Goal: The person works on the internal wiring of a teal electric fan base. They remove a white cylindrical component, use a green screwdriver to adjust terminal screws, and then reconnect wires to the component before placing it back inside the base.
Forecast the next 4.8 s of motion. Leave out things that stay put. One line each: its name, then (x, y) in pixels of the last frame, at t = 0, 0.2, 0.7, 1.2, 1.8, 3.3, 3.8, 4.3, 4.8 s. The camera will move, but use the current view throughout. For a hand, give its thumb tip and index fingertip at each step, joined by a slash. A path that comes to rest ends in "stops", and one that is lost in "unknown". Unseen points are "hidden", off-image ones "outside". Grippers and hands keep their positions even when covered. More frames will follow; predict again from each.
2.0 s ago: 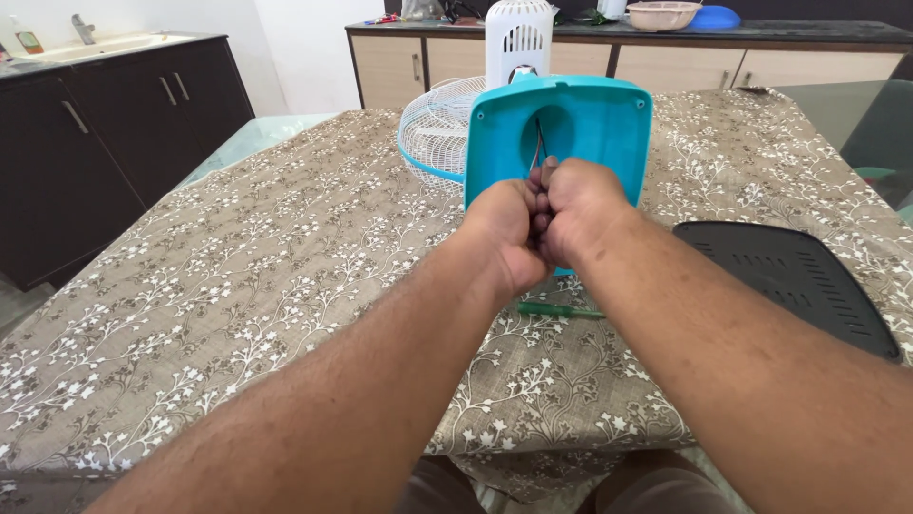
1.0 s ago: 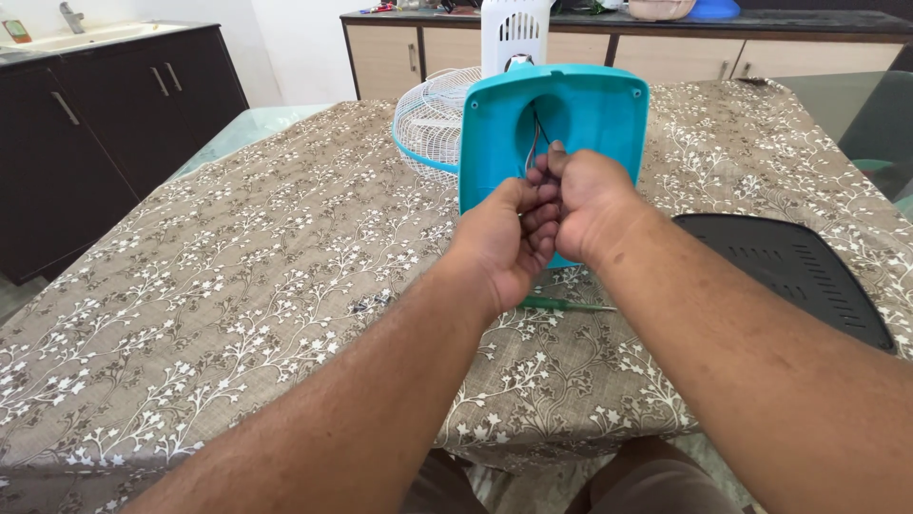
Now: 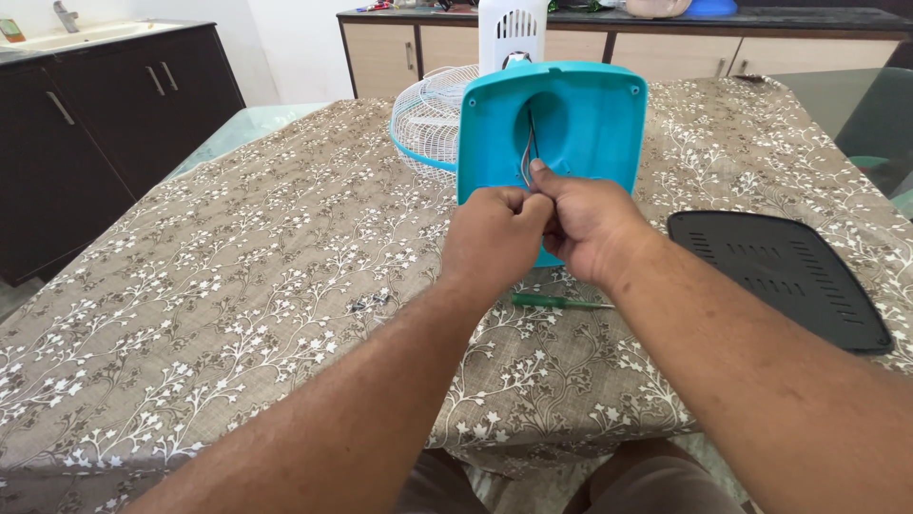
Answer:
left hand: (539, 201)/(538, 228) (535, 203)/(532, 234) (526, 196)/(527, 200) (519, 196)/(516, 193) (520, 212)/(538, 214) (540, 170)/(554, 175) (522, 170)/(539, 173) (524, 164)/(533, 161) (529, 163)/(534, 162)
right hand: (534, 160)/(533, 183) (536, 160)/(536, 183) (526, 163)/(523, 184) (523, 160)/(523, 168) (544, 151)/(537, 169) (554, 192)/(556, 210) (545, 201)/(552, 197) (546, 200)/(558, 208) (558, 198)/(567, 207)

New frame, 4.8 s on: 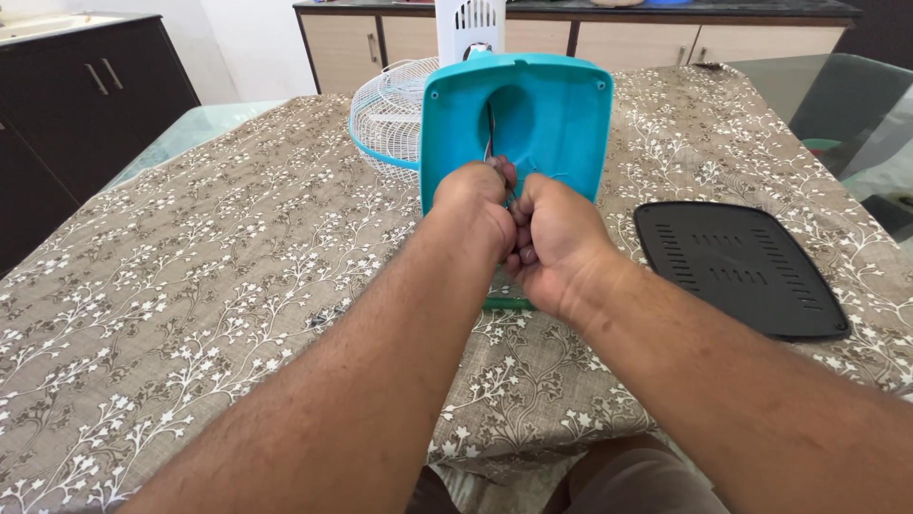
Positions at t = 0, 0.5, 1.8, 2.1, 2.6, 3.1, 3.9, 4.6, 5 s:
teal and white table fan: (508, 133) (508, 133) (471, 135) (481, 132) (472, 139) stops
left hand: (492, 163)/(497, 162) (491, 166)/(495, 163) (521, 138)/(527, 140) (516, 159)/(522, 165) (485, 169)/(498, 169) (474, 175)/(484, 185) (486, 187)/(487, 179) (483, 189)/(485, 188) (487, 191)/(484, 189)
right hand: (520, 200)/(530, 210) (521, 201)/(522, 220) (583, 256)/(599, 270) (570, 240)/(585, 231) (503, 191)/(501, 203) (497, 223)/(493, 231) (501, 192)/(496, 200) (500, 195)/(506, 205) (516, 206)/(515, 183)

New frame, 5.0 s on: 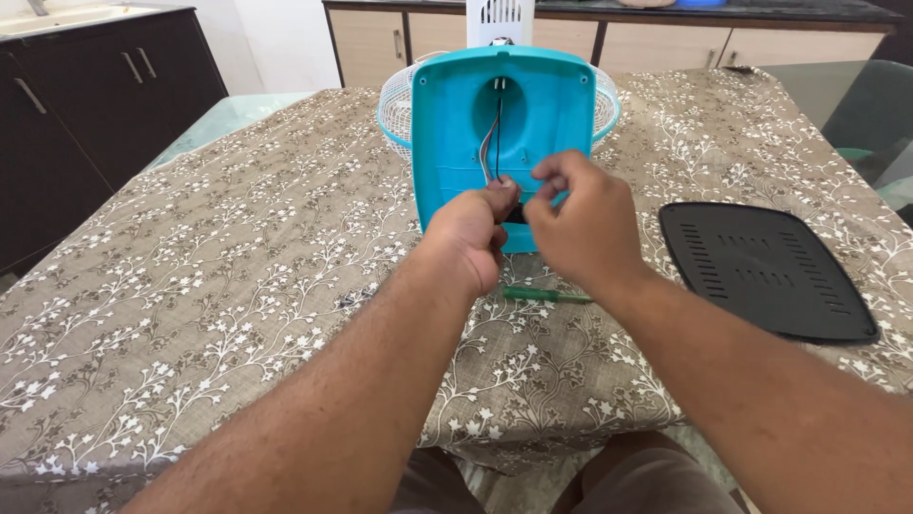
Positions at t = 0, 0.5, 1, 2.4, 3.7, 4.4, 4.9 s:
left hand: (512, 183)/(510, 181) (517, 186)/(516, 181) (522, 193)/(515, 187) (518, 185)/(512, 183) (509, 196)/(515, 203) (452, 253)/(440, 224) (401, 240)/(394, 223)
right hand: (542, 198)/(542, 176) (528, 185)/(537, 187) (523, 194)/(530, 198) (528, 176)/(531, 194) (552, 162)/(542, 224) (564, 262)/(589, 227) (614, 226)/(597, 253)

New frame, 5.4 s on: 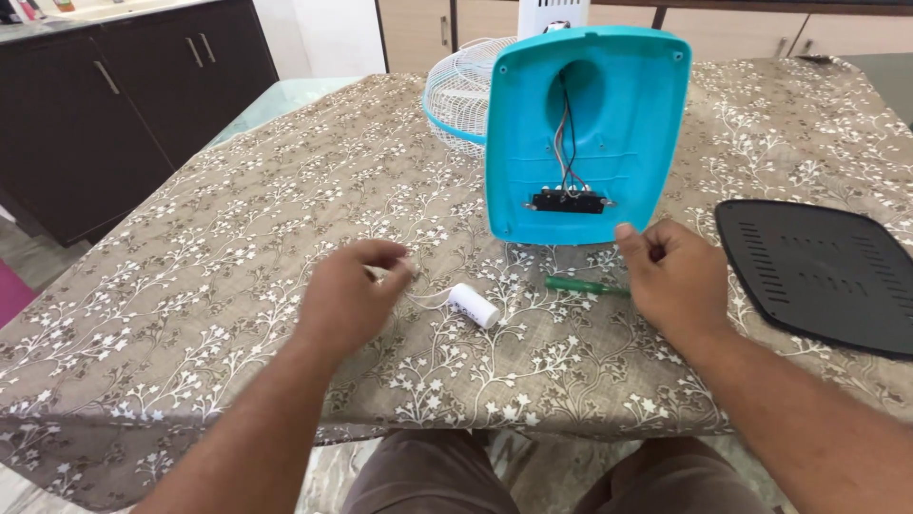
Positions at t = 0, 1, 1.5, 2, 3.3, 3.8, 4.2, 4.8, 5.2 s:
white cylindrical capacitor: (474, 306) (447, 292) (495, 258) (542, 225) (557, 203) stops
left hand: (412, 270)/(405, 257) (459, 229)/(464, 240) (554, 210)/(545, 212) (558, 169)/(555, 170) (585, 117)/(588, 127) (593, 122)/(591, 131) (588, 116)/(590, 130) (589, 112)/(589, 126) (597, 115)/(589, 111)
right hand: (617, 229)/(641, 261) (554, 297)/(577, 279) (582, 250)/(592, 211) (573, 165)/(575, 157) (592, 128)/(611, 121) (596, 130)/(622, 96) (599, 135)/(622, 94) (601, 115)/(599, 102) (608, 117)/(606, 133)

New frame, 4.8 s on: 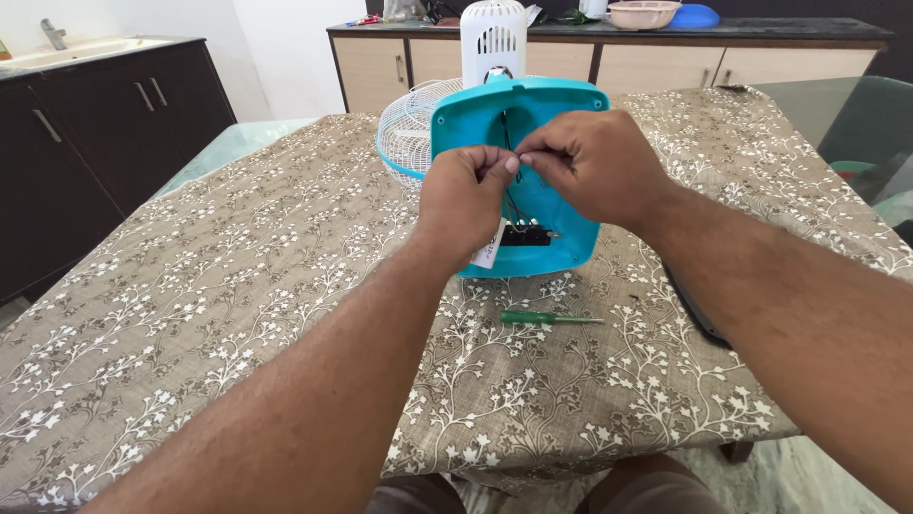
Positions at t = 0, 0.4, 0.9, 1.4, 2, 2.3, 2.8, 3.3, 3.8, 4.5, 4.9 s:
right hand: (526, 162)/(524, 151) (535, 162)/(535, 176) (541, 161)/(552, 165) (537, 161)/(544, 169) (536, 159)/(542, 171) (535, 171)/(530, 150) (536, 167)/(534, 185) (536, 171)/(537, 153) (527, 172)/(533, 168) (530, 178)/(530, 153) (535, 171)/(531, 181)

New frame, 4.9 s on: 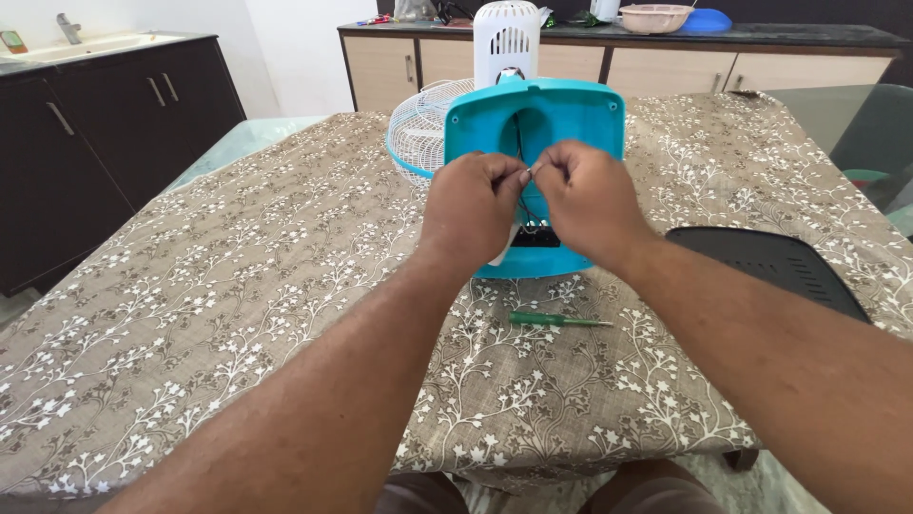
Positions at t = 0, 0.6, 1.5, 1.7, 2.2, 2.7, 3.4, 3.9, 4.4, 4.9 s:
left hand: (526, 173)/(525, 173) (521, 169)/(521, 178) (528, 167)/(526, 174) (527, 173)/(527, 173) (518, 175)/(514, 183) (521, 185)/(518, 191) (520, 190)/(517, 197) (517, 187)/(514, 192) (522, 190)/(518, 191) (523, 193)/(520, 197)
right hand: (546, 171)/(542, 180) (534, 174)/(536, 159) (533, 161)/(547, 170) (542, 163)/(538, 186) (540, 173)/(543, 156) (535, 181)/(536, 184) (533, 194)/(533, 172) (533, 183)/(541, 174) (533, 188)/(535, 191) (530, 186)/(528, 194)

